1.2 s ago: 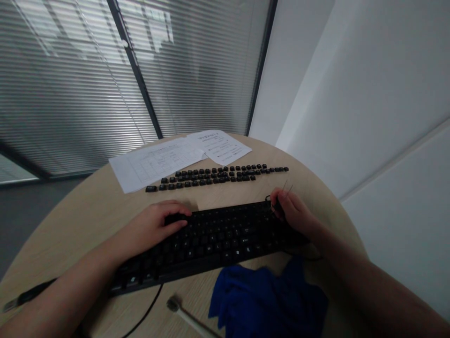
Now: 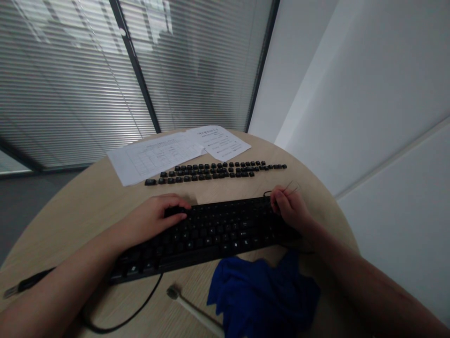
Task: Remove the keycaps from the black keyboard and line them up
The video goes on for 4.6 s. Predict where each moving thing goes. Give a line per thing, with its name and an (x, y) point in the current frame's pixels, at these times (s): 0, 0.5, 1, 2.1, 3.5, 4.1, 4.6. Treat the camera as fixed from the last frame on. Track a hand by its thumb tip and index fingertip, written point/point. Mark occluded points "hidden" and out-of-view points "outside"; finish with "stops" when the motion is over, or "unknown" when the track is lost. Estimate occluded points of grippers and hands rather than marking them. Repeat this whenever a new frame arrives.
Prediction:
right hand: (272, 191)/(273, 206) (269, 192)/(271, 207) (269, 191)/(271, 205) (269, 198)/(271, 206) (272, 198)/(274, 206) (266, 204)/(268, 209) (268, 203)/(268, 209)

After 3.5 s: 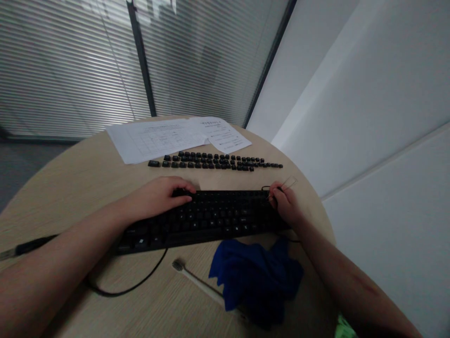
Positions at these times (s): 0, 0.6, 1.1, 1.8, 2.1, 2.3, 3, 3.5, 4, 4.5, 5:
keycap puller with black handle: (278, 192) (274, 195) (276, 195) (281, 194) (287, 190) (286, 193) (251, 214) (238, 220) (248, 224) (253, 223) (242, 237)
black keycap: hidden hidden hidden hidden hidden hidden (212, 205) (205, 209) (188, 195) (211, 229) (211, 229)
left hand: (191, 198)/(196, 195) (191, 198)/(196, 195) (191, 197)/(196, 194) (192, 197)/(196, 194) (192, 198)/(195, 194) (192, 197)/(196, 194) (212, 209)/(217, 204) (209, 213)/(206, 212) (199, 199)/(198, 194) (215, 231)/(218, 230) (213, 230)/(219, 230)
right hand: (271, 190)/(271, 198) (265, 195)/(265, 200) (266, 195)/(265, 200) (272, 194)/(271, 200) (282, 186)/(280, 194) (279, 189)/(276, 197) (250, 218)/(235, 221) (241, 231)/(228, 227) (253, 243)/(236, 233) (238, 233)/(225, 228) (228, 235)/(221, 230)

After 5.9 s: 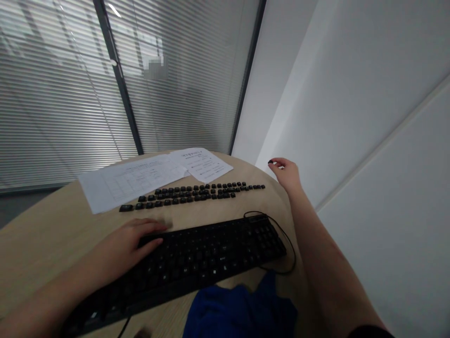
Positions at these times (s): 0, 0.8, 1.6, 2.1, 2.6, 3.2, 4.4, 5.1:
keycap puller with black handle: (282, 168) hidden hidden hidden (274, 186) (266, 208) (264, 216) (261, 221)
black keycap: (271, 162) (241, 195) stops
left hand: (161, 238)/(168, 229) (159, 236)/(167, 232) (157, 238)/(166, 233) (158, 237)/(169, 232) (164, 236)/(174, 229) (180, 254)/(188, 230) stops
right hand: (269, 163)/(270, 161) (243, 197)/(239, 195) (243, 195)/(240, 193) (241, 196)/(242, 194) (283, 167)/(262, 181) (263, 200)/(265, 205) (259, 212)/(258, 220) (252, 220)/(252, 224)

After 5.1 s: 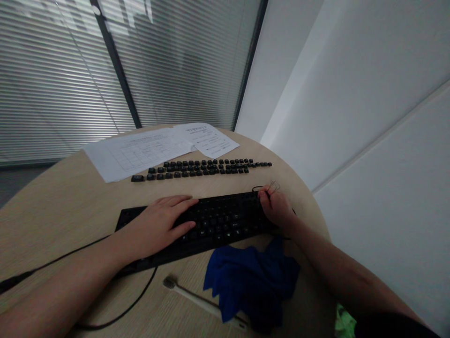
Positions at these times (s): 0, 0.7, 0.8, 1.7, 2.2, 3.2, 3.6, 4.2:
keycap puller with black handle: (267, 194) (272, 191) (272, 191) (267, 193) (265, 199) (273, 193) (277, 193) (250, 216)
left hand: (195, 221)/(198, 202) (194, 219)/(197, 201) (193, 219)/(198, 201) (194, 220)/(198, 202) (192, 219)/(198, 202) (193, 220)/(197, 202) (192, 220)/(197, 202) (202, 223)/(211, 202)
right hand: (259, 193)/(258, 197) (264, 188)/(262, 195) (264, 188)/(261, 194) (260, 190)/(260, 196) (258, 198)/(257, 201) (265, 190)/(263, 196) (269, 187)/(266, 194) (256, 212)/(244, 218)

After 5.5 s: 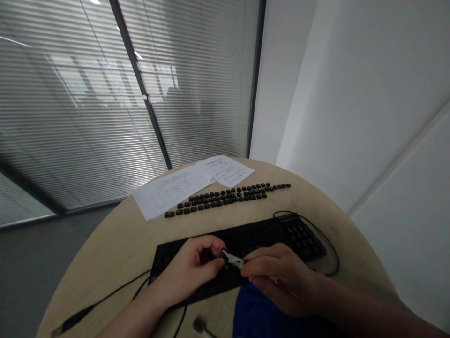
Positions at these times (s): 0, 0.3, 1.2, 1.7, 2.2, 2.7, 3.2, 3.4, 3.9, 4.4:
black keycap: (224, 255) (224, 259) (235, 271) (275, 193) (273, 192) stops
left hand: (225, 262)/(224, 257) (229, 263)/(226, 258) (239, 281)/(241, 279) (221, 254)/(226, 251) (206, 236)/(204, 241) (209, 236)/(211, 240) (206, 238)/(205, 243) (203, 231)/(201, 237) (199, 226)/(198, 231) (200, 227)/(199, 231)
right hand: (253, 280)/(242, 282) (255, 283)/(243, 288) (245, 279)/(233, 267) (274, 198)/(270, 193) (274, 196)/(271, 193) (274, 195)/(271, 192) (275, 194)/(271, 190) (275, 190)/(271, 189) (276, 193)/(273, 191) (276, 194)/(274, 192)

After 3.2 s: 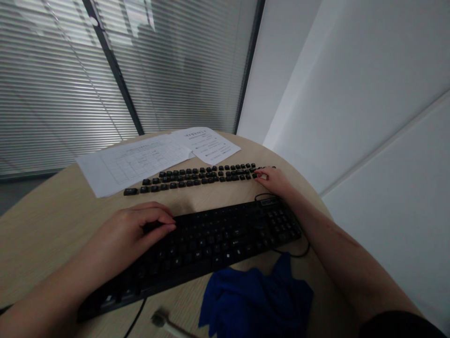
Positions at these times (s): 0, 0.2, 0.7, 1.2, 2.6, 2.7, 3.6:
left hand: (173, 226)/(172, 230) (169, 217)/(168, 223) (164, 211)/(165, 216) (165, 212)/(166, 215) (172, 222)/(176, 220) (172, 221)/(178, 218) (183, 238)/(189, 224)
right hand: (257, 178)/(254, 173) (258, 174)/(254, 172) (258, 177)/(255, 174) (258, 177)/(256, 175) (294, 189)/(288, 186) (299, 183)/(288, 189) unknown

